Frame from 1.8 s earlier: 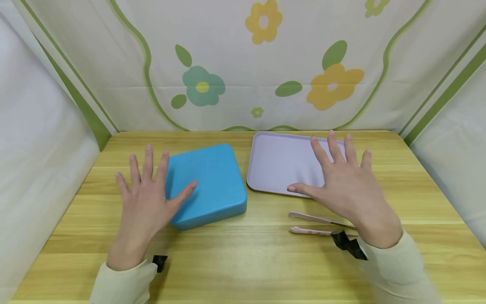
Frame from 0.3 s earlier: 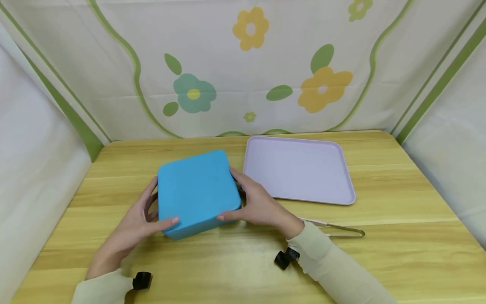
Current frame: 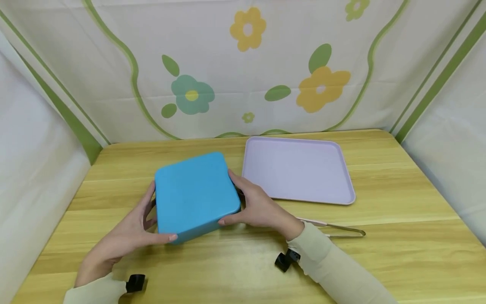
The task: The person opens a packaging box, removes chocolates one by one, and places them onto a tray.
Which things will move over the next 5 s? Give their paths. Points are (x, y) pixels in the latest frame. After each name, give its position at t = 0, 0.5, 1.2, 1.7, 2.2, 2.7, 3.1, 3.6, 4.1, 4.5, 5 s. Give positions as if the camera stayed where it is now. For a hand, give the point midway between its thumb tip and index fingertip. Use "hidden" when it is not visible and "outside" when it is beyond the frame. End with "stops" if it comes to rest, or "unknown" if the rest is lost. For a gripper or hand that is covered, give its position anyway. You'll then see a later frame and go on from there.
blue tin box with chocolates: (200, 231) (201, 231) (201, 228) (201, 227) (202, 227) (202, 226) (203, 225) stops

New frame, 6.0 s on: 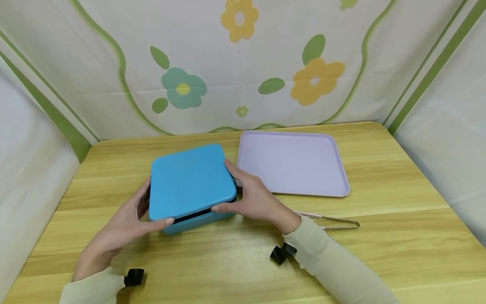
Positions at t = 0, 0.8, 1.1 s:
blue tin lid: (191, 182) (188, 173) (184, 170)
left hand: (159, 194) (152, 185) (149, 180)
right hand: (218, 184) (215, 172) (211, 168)

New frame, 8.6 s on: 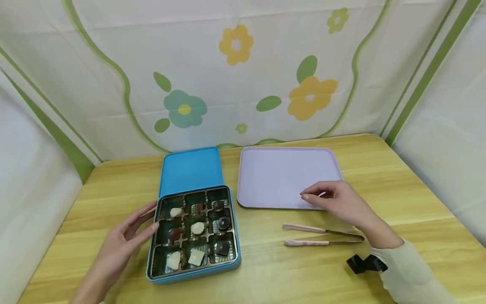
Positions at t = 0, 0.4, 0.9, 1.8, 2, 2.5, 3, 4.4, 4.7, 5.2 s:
pink-tipped metal tongs: (323, 236) (323, 236) (323, 236) (323, 236) (323, 236) (324, 236) (324, 236) (326, 240) (316, 230) (301, 209)
left hand: (153, 215) (154, 233) (153, 246) stops
right hand: (304, 198) (308, 201) (314, 213) (328, 232) (331, 236) (329, 242) (329, 243) (335, 247) (323, 237) (309, 215)

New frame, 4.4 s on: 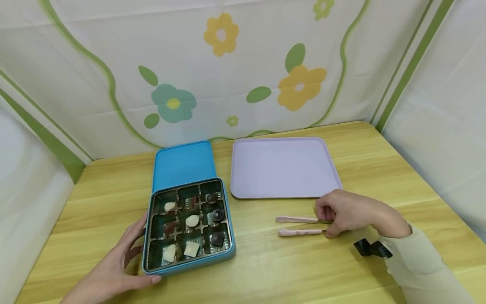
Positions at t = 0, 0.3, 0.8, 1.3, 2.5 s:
pink-tipped metal tongs: (317, 226) (307, 217) (292, 198) (265, 180) (237, 181)
right hand: (326, 232) (315, 224) (300, 204) (270, 188) (238, 185)

